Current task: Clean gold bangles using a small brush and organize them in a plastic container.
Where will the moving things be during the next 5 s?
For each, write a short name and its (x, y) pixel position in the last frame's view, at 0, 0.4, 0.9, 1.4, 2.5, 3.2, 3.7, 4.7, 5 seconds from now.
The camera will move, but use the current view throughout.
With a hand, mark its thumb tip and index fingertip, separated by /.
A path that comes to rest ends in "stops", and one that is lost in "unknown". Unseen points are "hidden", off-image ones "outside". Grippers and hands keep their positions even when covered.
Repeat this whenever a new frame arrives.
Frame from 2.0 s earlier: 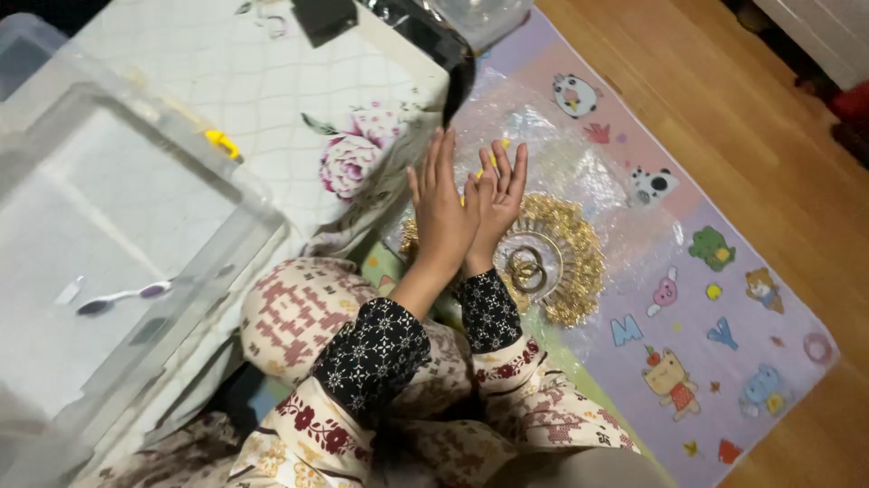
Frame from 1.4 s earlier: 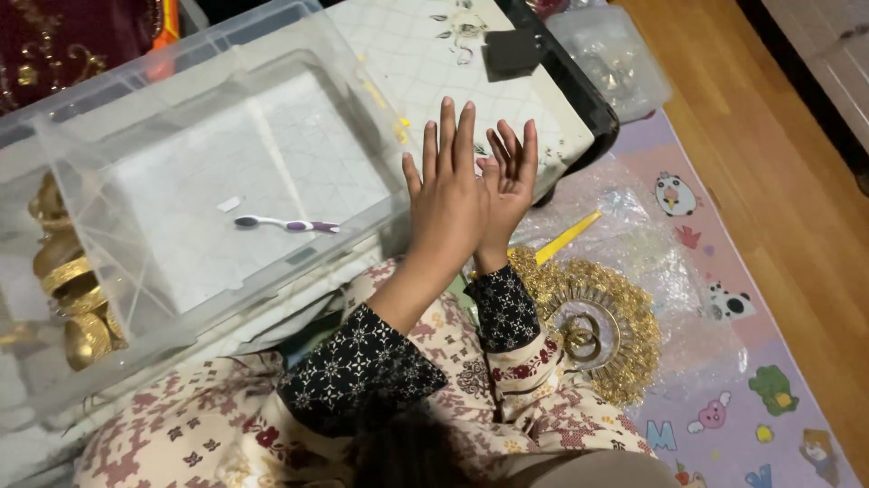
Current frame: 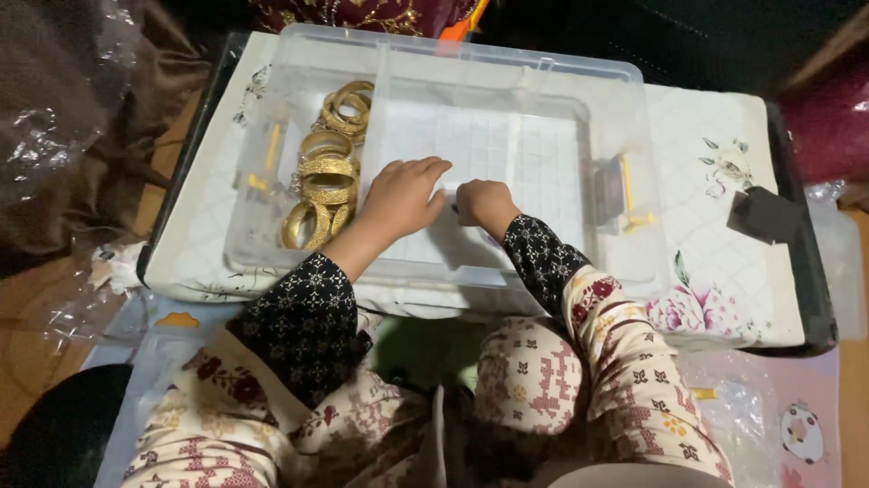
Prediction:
purple and white toothbrush: (478, 217) (453, 203) (438, 182) (459, 146) (557, 136) (565, 135) (559, 137) (571, 132) (563, 134)
textured gold bangle: (329, 171) (343, 163) (327, 124) (398, 98) (518, 97) (521, 111) (516, 104) (528, 104) (529, 101)
left hand: (439, 195)/(448, 165) (337, 171)/(341, 152) (317, 136)/(310, 115) (386, 112)/(378, 85) (506, 120)/(516, 114) (518, 132)/(528, 124) (516, 136)/(524, 127) (513, 125)/(526, 124) (517, 130)/(531, 119)
right hand: (467, 216)/(471, 208) (437, 188)/(436, 173) (427, 169)/(425, 156) (446, 144)/(440, 126) (523, 119)/(540, 154) (541, 114)/(552, 152) (523, 122)/(542, 156) (555, 113)/(556, 151) (536, 119)/(546, 153)

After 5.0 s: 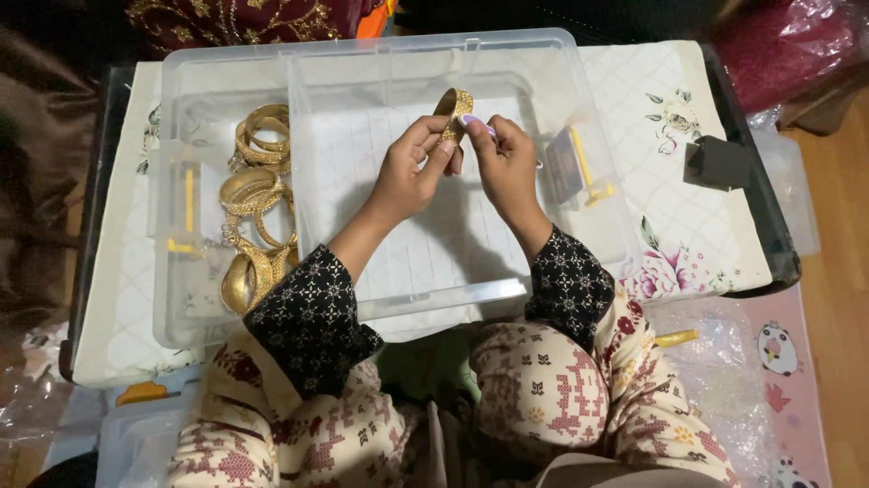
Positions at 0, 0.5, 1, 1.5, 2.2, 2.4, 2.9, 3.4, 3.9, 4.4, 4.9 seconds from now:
left hand: (449, 142)/(462, 128) (452, 144)/(462, 126) (424, 107)/(455, 86) (451, 141)/(465, 129) (452, 143)/(457, 123) (450, 147)/(456, 130) (451, 149)/(456, 125) (451, 149)/(459, 130) (443, 146)/(447, 126) (453, 152)/(453, 136) (454, 143)/(457, 130)
right hand: (467, 124)/(486, 157) (480, 114)/(494, 156) (480, 112)/(483, 156) (479, 117)/(493, 153) (471, 121)/(493, 156) (468, 122)/(493, 156) (462, 133)/(490, 158) (472, 122)/(491, 157) (464, 137)/(488, 161) (484, 120)/(498, 153) (460, 129)/(481, 162)

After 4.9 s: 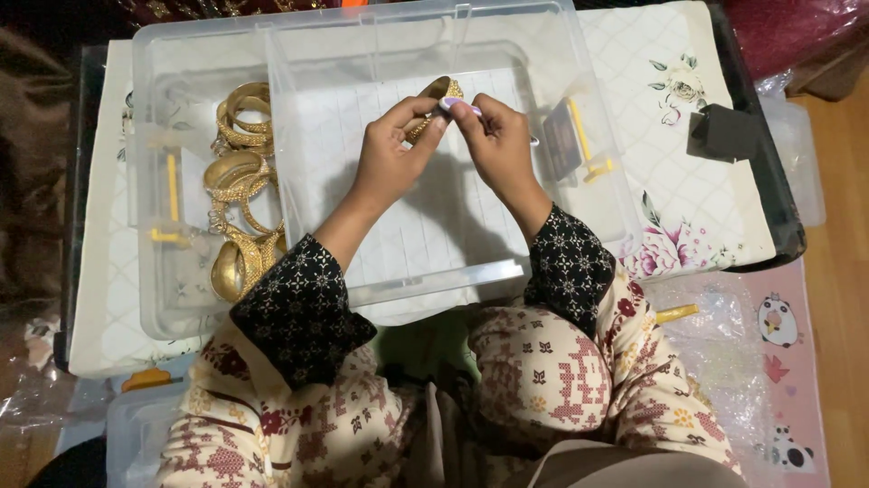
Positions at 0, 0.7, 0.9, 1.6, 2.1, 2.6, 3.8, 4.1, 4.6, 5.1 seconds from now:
right hand: (450, 105)/(475, 139) (464, 96)/(484, 135) (464, 100)/(481, 134) (446, 109)/(473, 141) (469, 90)/(490, 129) (441, 120)/(471, 144) (463, 93)/(482, 133) (467, 94)/(486, 132) (439, 118)/(464, 147) (448, 106)/(474, 138)

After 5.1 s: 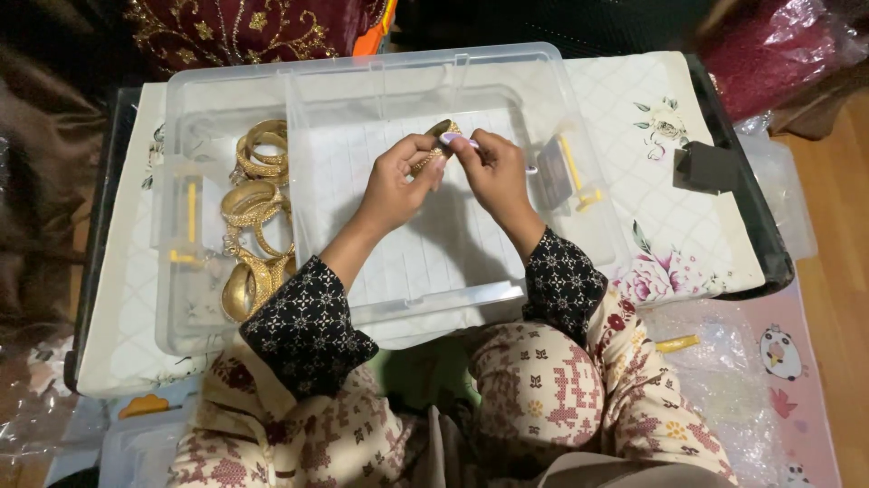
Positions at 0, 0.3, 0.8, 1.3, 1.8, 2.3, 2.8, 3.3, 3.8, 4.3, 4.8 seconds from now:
textured gold bangle: (434, 146) (446, 134) (439, 139) (434, 146) (432, 138) (441, 135) (437, 139) (433, 137) (433, 140) (438, 139) (432, 147)

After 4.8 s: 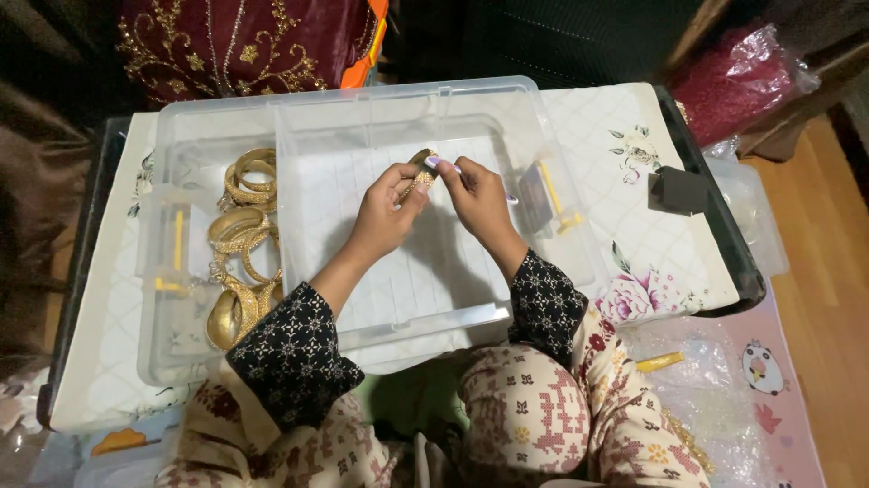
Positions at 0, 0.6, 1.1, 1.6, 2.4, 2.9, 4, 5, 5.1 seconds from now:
right hand: (438, 165)/(456, 193) (441, 166)/(459, 191) (432, 173)/(449, 194) (433, 173)/(456, 196) (439, 169)/(457, 194) (449, 163)/(465, 189) (447, 162)/(463, 188) (424, 182)/(448, 198) (430, 175)/(455, 195)

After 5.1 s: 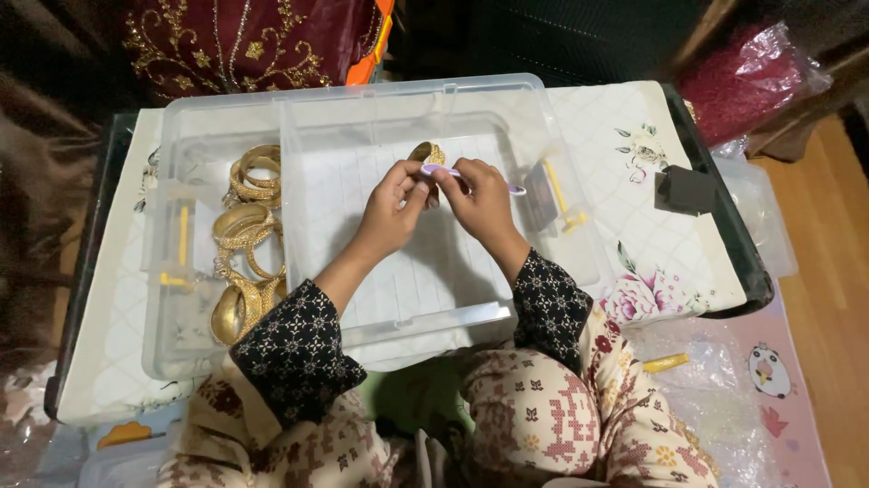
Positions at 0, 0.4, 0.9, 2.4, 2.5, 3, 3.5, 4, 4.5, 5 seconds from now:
right hand: (433, 172)/(458, 192) (436, 170)/(457, 190) (442, 164)/(460, 189) (447, 162)/(468, 186) (437, 174)/(460, 193) (435, 173)/(456, 193) (443, 167)/(460, 190) (451, 161)/(463, 189) (430, 176)/(453, 198) (432, 174)/(455, 195)

